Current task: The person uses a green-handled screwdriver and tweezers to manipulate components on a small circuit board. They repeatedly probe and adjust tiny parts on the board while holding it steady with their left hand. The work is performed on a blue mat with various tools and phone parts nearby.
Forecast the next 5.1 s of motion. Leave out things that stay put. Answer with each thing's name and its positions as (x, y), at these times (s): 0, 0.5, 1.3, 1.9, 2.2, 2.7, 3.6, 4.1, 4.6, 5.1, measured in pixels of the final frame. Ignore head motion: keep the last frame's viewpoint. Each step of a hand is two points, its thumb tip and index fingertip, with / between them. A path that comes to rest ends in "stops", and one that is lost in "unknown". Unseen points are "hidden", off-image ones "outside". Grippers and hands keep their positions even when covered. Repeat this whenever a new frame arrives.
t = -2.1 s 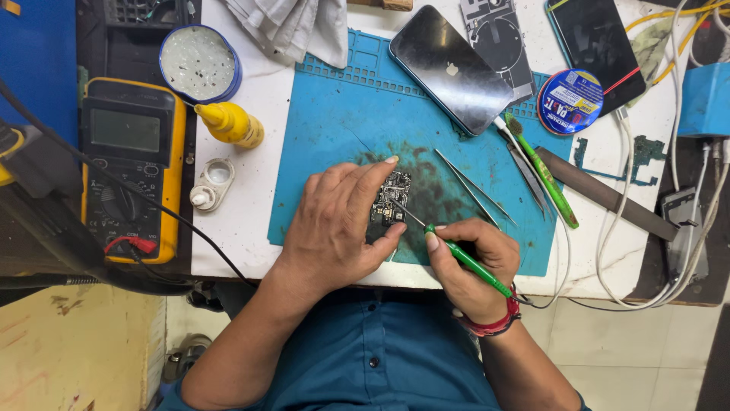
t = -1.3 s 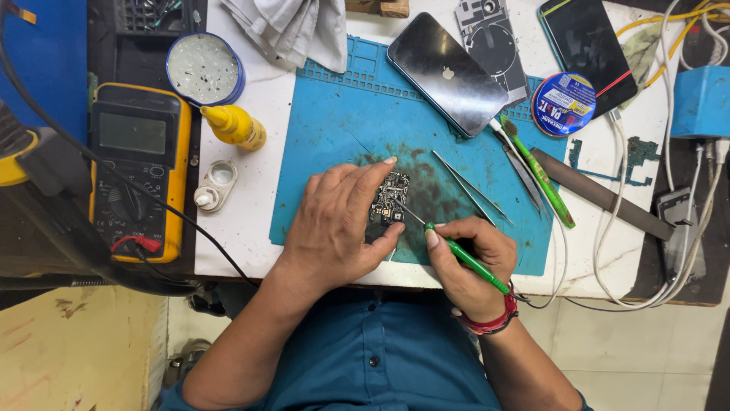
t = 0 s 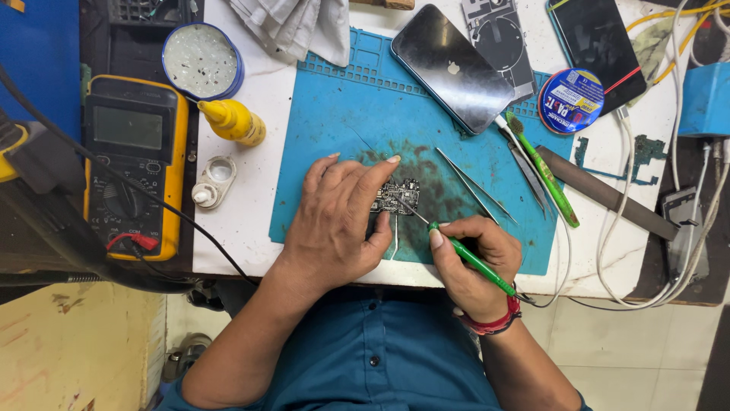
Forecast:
green-handled screwdriver-like tool: (463, 252) (466, 254) (481, 257) (610, 298) outside outside hidden hidden hidden hidden
metal tweezers: (474, 186) (474, 186) (474, 186) (474, 186) (474, 186) (474, 186) (474, 203) (514, 224) (468, 233) (468, 232)
small black circuit board: (392, 198) (392, 197) (392, 203) (397, 205) (392, 205) (389, 210) (397, 217) (399, 210) (393, 203) (393, 199)
left hand: (382, 214)/(393, 156) (382, 214)/(393, 156) (382, 219)/(390, 161) (386, 222)/(389, 168) (381, 221)/(382, 170) (377, 227)/(378, 175) (387, 233)/(388, 184) (392, 233)/(386, 182) (389, 223)/(382, 173) (388, 223)/(381, 170)
right hand: (438, 234)/(445, 231) (437, 235)/(445, 233) (456, 234)/(463, 230) (579, 259)/(586, 262) outside outside (481, 228)/(504, 208) (477, 229)/(483, 214) (425, 219)/(433, 199) (423, 217)/(429, 199)

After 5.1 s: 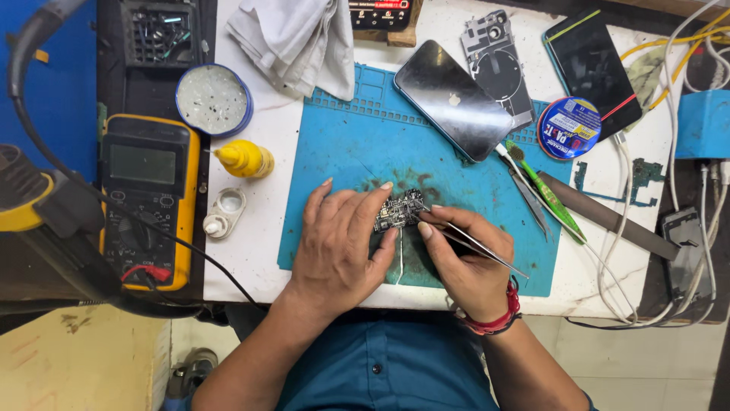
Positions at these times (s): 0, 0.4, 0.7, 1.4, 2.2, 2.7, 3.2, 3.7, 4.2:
left hand: (393, 234)/(386, 183) (395, 233)/(387, 183) (394, 232)/(387, 184) (395, 233)/(387, 182) (394, 232)/(387, 184) (393, 232)/(386, 184) (394, 232)/(387, 184) (393, 235)/(386, 185) (398, 249)/(396, 182)

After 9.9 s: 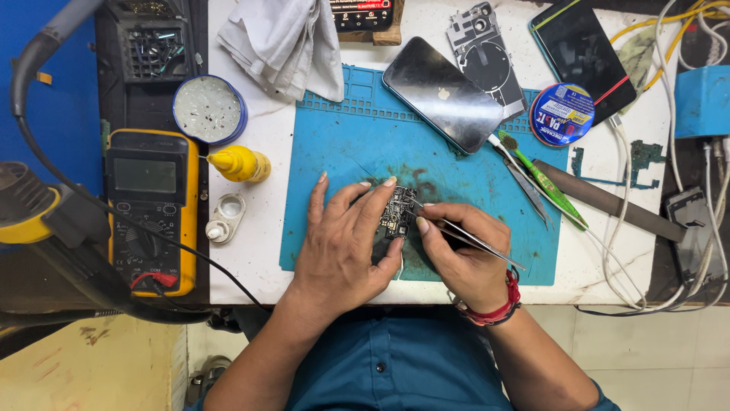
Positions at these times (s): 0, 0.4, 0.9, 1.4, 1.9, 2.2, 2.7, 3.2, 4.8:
metal tweezers: (468, 237) (469, 237) (462, 244) (458, 253) (455, 254) (455, 252) (454, 252) (454, 252) hidden

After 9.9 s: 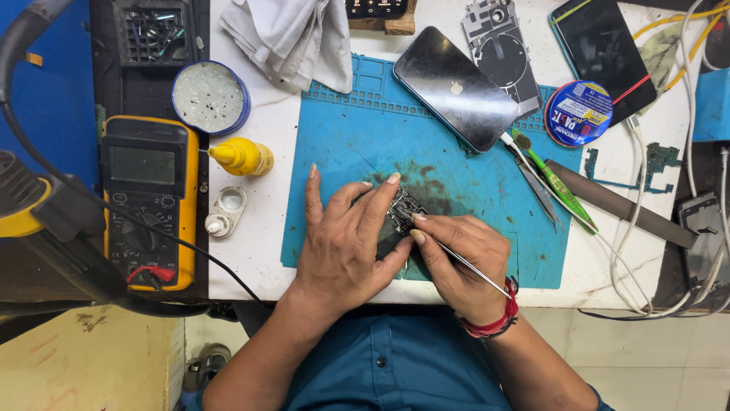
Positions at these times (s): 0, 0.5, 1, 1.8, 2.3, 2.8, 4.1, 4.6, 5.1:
metal tweezers: (456, 253) (460, 253) (459, 253) (476, 247) (465, 249) (462, 249) (487, 223) stops
small black circuit board: (403, 211) (403, 211) (402, 211) (407, 213) (406, 201) (404, 201) (406, 221) stops
left hand: (410, 242)/(394, 176) (410, 239)/(393, 175) (410, 239)/(393, 174) (394, 238)/(396, 178) (400, 233)/(395, 179) (402, 230)/(396, 176) (401, 246)/(392, 201) (401, 258)/(394, 214) (403, 259)/(396, 207)
right hand: (417, 234)/(418, 217) (422, 232)/(423, 217) (422, 232)/(423, 218) (439, 223)/(442, 208) (428, 225)/(431, 212) (425, 226)/(428, 212) (643, 224)/(658, 209) unknown

